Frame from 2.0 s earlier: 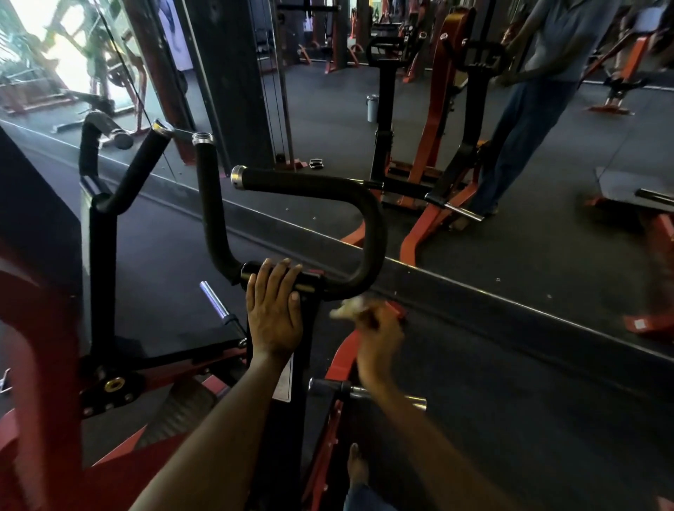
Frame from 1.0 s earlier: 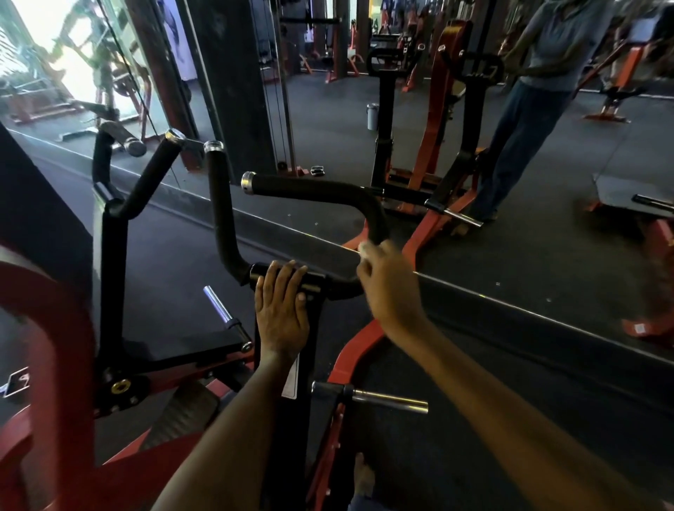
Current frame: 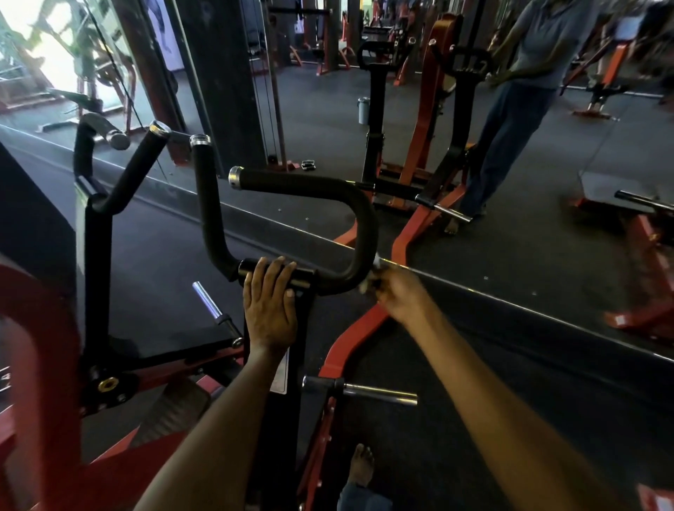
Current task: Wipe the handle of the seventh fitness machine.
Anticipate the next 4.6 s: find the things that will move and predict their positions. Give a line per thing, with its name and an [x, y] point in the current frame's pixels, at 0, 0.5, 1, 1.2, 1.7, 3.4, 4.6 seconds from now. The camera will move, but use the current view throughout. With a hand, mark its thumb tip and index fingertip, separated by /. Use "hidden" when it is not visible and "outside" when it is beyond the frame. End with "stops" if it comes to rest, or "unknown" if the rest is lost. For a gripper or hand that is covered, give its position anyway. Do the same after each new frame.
small white wipe: [374, 268] [365, 224] [357, 243] [340, 255] [353, 215] hidden hidden
left hand: [286, 286]/[289, 263] [286, 285]/[289, 262] [286, 287]/[288, 262] [286, 286]/[288, 261] [286, 286]/[286, 261] outside outside
right hand: [375, 262]/[369, 257] [372, 233]/[367, 225] [358, 258]/[353, 247] [346, 257]/[343, 247] [359, 229]/[353, 215] [193, 140]/[192, 140] [194, 187]/[197, 183]

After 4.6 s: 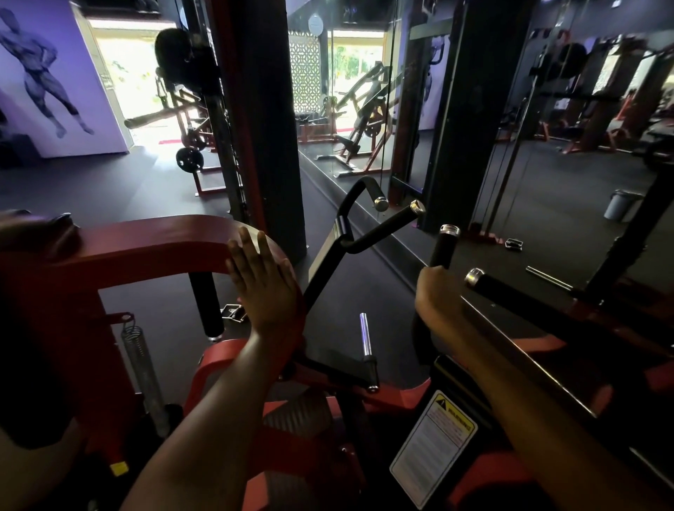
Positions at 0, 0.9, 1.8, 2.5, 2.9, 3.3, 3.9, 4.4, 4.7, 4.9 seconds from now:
small white wipe: hidden [439, 274] hidden hidden [420, 290] [422, 302] [426, 319] [429, 334] [436, 336] [435, 347]
right hand: [430, 272]/[432, 267] [414, 276]/[409, 278] [425, 256]/[423, 253] [423, 334]/[421, 329] [433, 291]/[428, 288] [429, 265]/[428, 264] [405, 318]/[402, 319] [440, 333]/[436, 338] [445, 324]/[438, 325] [442, 342]/[435, 342]

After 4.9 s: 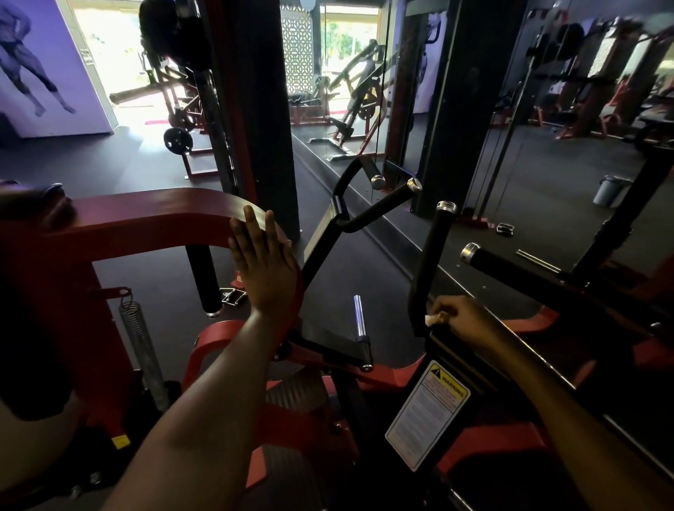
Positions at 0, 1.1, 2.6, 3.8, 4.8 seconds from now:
small white wipe: [431, 319] [428, 328] [411, 238] [415, 272] [428, 257]
left hand: [280, 239]/[260, 212] [280, 241]/[261, 212] [270, 223]/[242, 195] [273, 224]/[246, 199] [272, 225]/[248, 198]
right hand: [437, 315]/[430, 315] [431, 313]/[426, 316] [404, 260]/[407, 258] [406, 296]/[406, 305] [428, 269]/[431, 255]

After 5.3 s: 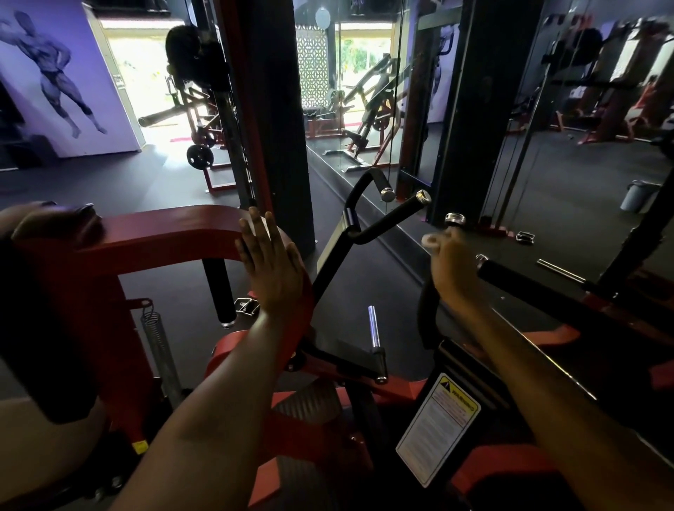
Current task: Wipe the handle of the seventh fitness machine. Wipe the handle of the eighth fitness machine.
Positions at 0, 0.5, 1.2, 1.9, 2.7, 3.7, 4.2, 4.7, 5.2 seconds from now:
small white wipe: [431, 241] [424, 244] [391, 306] [174, 466] hidden hidden hidden hidden hidden
left hand: [285, 241]/[262, 216] [286, 243]/[263, 218] [287, 254]/[265, 224] outside unknown
right hand: [438, 247]/[436, 241] [434, 253]/[429, 254] [398, 303]/[395, 297] [184, 456]/[189, 450] unknown

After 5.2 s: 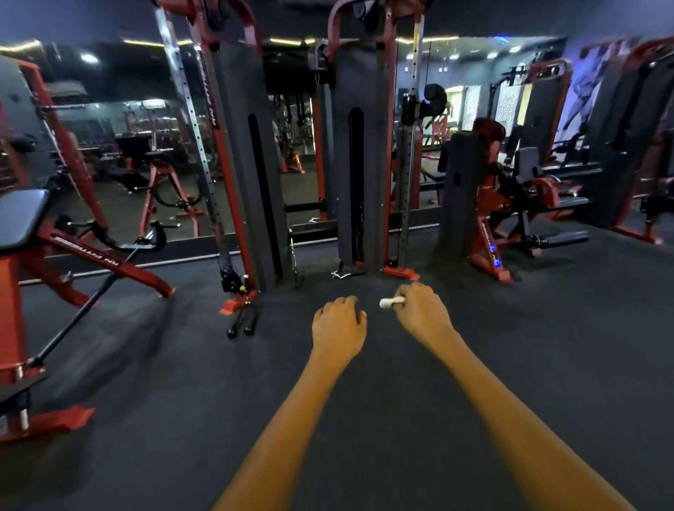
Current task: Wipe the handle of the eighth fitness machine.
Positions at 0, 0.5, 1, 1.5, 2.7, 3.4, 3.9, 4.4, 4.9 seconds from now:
small white wipe: [391, 302] [387, 218] [381, 181] [382, 153] [404, 106] [399, 104] [401, 97] stops
left hand: [361, 305]/[354, 293] [365, 221]/[362, 221] [368, 182]/[366, 181] [371, 153]/[370, 152] [406, 105]/[406, 97] stops
right hand: [400, 297]/[396, 297] [392, 216]/[389, 217] [382, 178]/[382, 179] [385, 152]/[383, 153] [403, 108]/[405, 106] [399, 104]/[401, 101] [401, 101]/[401, 99] [400, 101]/[403, 99] [406, 99]/[404, 97]

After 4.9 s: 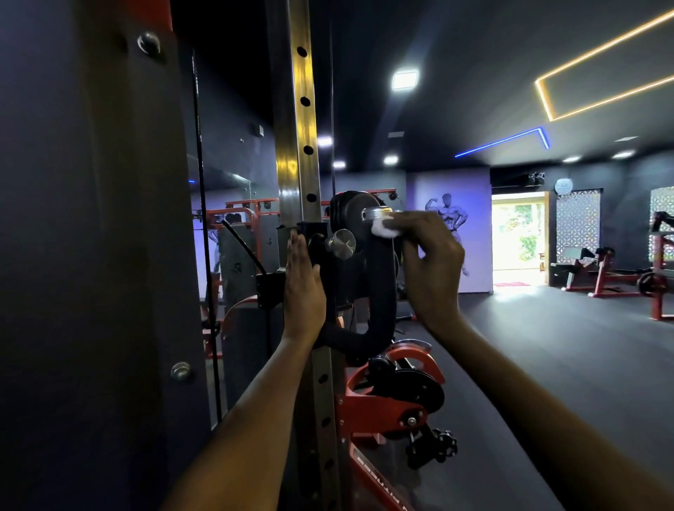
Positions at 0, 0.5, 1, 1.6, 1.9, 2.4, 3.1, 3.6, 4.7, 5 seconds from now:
small white wipe: [383, 227] [360, 239] [361, 299] [379, 285] [385, 239] [357, 334] hidden hidden [342, 356] [329, 355]
left hand: [317, 266]/[295, 239] [316, 266]/[295, 240] [316, 267]/[297, 241] [316, 269]/[296, 241] [315, 275]/[298, 246] [318, 303]/[302, 266] [313, 332]/[301, 298] [309, 340]/[300, 308] [312, 346]/[300, 318] [311, 347]/[299, 319]
right hand: [404, 235]/[391, 222] [384, 251]/[376, 244] [381, 292]/[367, 284] [392, 299]/[382, 278] [392, 254]/[386, 237] [353, 369]/[357, 345] [333, 337]/[323, 327] [332, 346]/[320, 337] [355, 346]/[348, 333] [349, 344]/[344, 334]

